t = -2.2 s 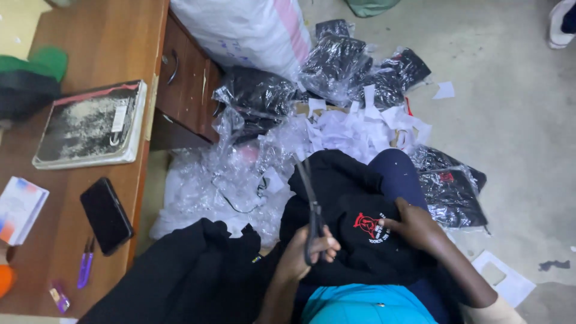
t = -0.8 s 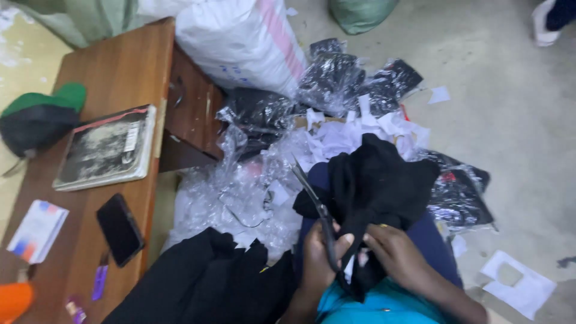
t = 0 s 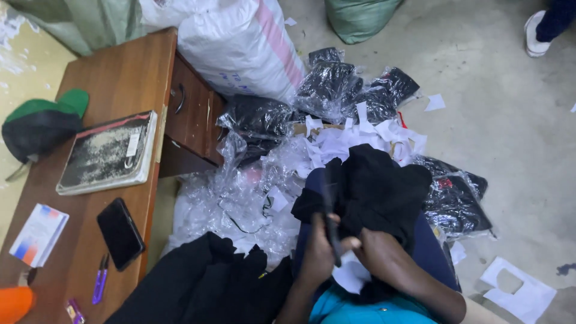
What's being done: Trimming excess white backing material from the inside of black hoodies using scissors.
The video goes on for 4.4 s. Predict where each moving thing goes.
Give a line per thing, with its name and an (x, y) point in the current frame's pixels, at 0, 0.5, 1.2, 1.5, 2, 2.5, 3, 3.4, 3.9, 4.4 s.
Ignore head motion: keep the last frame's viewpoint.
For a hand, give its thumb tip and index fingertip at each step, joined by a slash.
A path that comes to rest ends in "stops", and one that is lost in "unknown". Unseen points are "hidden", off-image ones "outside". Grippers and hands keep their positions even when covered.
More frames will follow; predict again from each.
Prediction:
large black-handled scissors: (329, 221) (341, 201) (340, 211) (321, 204) (367, 213) (354, 286) (350, 275) (363, 259) (357, 249) (333, 257)
black hoodie with red logo: (371, 202) (367, 201) (367, 190) (374, 191) (371, 192) (368, 198) (367, 197) (366, 195) (366, 198) (369, 192)
white backing piece: (352, 272) (364, 255) (377, 224) (380, 226) (396, 225) (409, 205) (408, 203) (394, 216) (388, 234) (416, 228)
left hand: (356, 244)/(338, 223) (348, 223)/(349, 223) (354, 230)/(353, 215) (354, 226)/(345, 213) (380, 253)/(374, 237) (341, 315)/(328, 314) (340, 310)/(332, 305) (360, 291)/(354, 290) (342, 275)/(336, 271) (304, 279)/(303, 272)
right hand: (357, 250)/(366, 249) (376, 248)/(375, 240) (390, 203)/(385, 200) (394, 218)/(405, 205) (381, 230)/(380, 243) (419, 194)/(407, 187) (415, 192)/(406, 185) (394, 217)/(393, 205) (397, 232)/(393, 216) (417, 216)/(410, 223)

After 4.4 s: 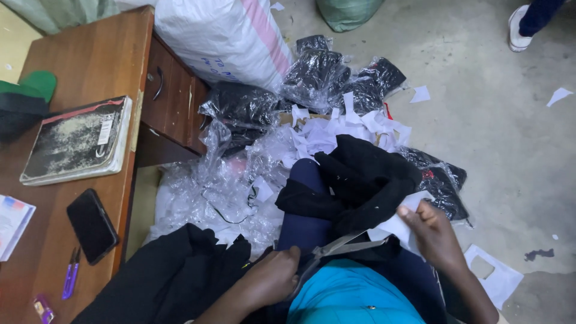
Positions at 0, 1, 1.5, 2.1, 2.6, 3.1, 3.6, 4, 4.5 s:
large black-handled scissors: (320, 253) (337, 250) (333, 237) (227, 173) (310, 173) (307, 185) (371, 197) (287, 197) (320, 276)
black hoodie with red logo: (356, 187) (352, 199) (354, 194) (336, 189) (347, 204) (350, 203) (339, 206) (352, 210) (329, 201)
white backing piece: (401, 222) (377, 235) (392, 214) (324, 229) (342, 221) (322, 230) (340, 235) (383, 236) (353, 208)
left hand: (291, 275)/(289, 268) (314, 270)/(310, 267) (348, 277)/(348, 270) (281, 215)/(284, 183) (315, 209)/(306, 213) (312, 198)/(310, 195) (354, 212)/(348, 204) (299, 217)/(305, 220) (314, 308)/(308, 308)
right hand: (403, 211)/(396, 217) (394, 229)/(386, 224) (408, 193)/(416, 195) (351, 267)/(364, 232) (379, 254)/(362, 235) (362, 258)/(338, 249) (368, 270)/(360, 261) (405, 240)/(387, 238) (365, 205)/(353, 200)

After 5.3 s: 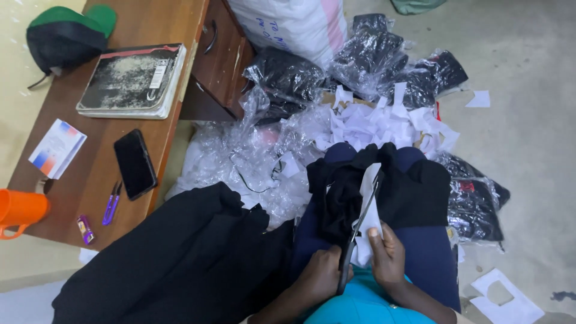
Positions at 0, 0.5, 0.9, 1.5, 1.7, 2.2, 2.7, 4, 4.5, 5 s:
large black-handled scissors: (353, 234) (315, 238) (323, 248) (329, 243) (327, 242) (273, 197) (85, 200) (98, 193) stops
black hoodie with red logo: (373, 191) (368, 184) (371, 184) (373, 189) (371, 190) (385, 185) (369, 188) (408, 166) (345, 187) (362, 188)
white backing piece: (367, 216) (371, 220) (371, 231) (357, 237) (352, 239) (369, 223) (373, 242) hidden hidden hidden
left hand: (349, 271)/(338, 270) (284, 254)/(283, 245) (300, 278)/(298, 274) (315, 277)/(306, 275) (317, 273)/(310, 272) (287, 228)/(269, 216) (107, 208)/(105, 219) (320, 191)/(318, 191) (273, 174)/(272, 164) (290, 185)/(285, 178)
right hand: (372, 232)/(366, 219) (384, 208)/(371, 208) (366, 239)/(362, 233) (347, 256)/(345, 247) (341, 257)/(337, 249) (364, 239)/(370, 232) (365, 229)/(360, 237) (461, 156)/(462, 163) (416, 184)/(419, 173) (383, 194)/(386, 176)

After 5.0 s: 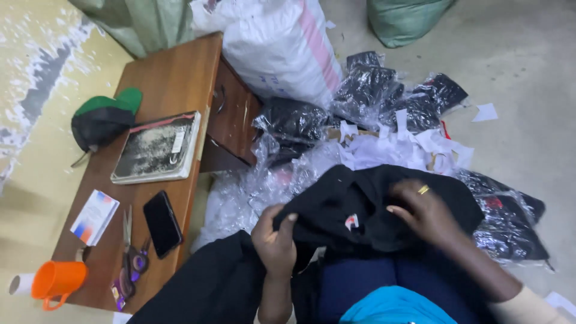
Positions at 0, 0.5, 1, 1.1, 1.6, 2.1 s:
black hoodie with red logo: (369, 209) (351, 164) (335, 114) (300, 166) (429, 208) (404, 222)
left hand: (294, 216)/(288, 210) (271, 150)/(268, 138) (174, 128)/(161, 111) (144, 135)/(130, 130) (406, 97)/(411, 84) (397, 263)/(404, 248)
right hand: (392, 211)/(392, 193) (440, 166)/(436, 166) (472, 185)/(449, 148) (403, 276)/(422, 272) (514, 261)/(506, 269) (454, 309)/(451, 284)

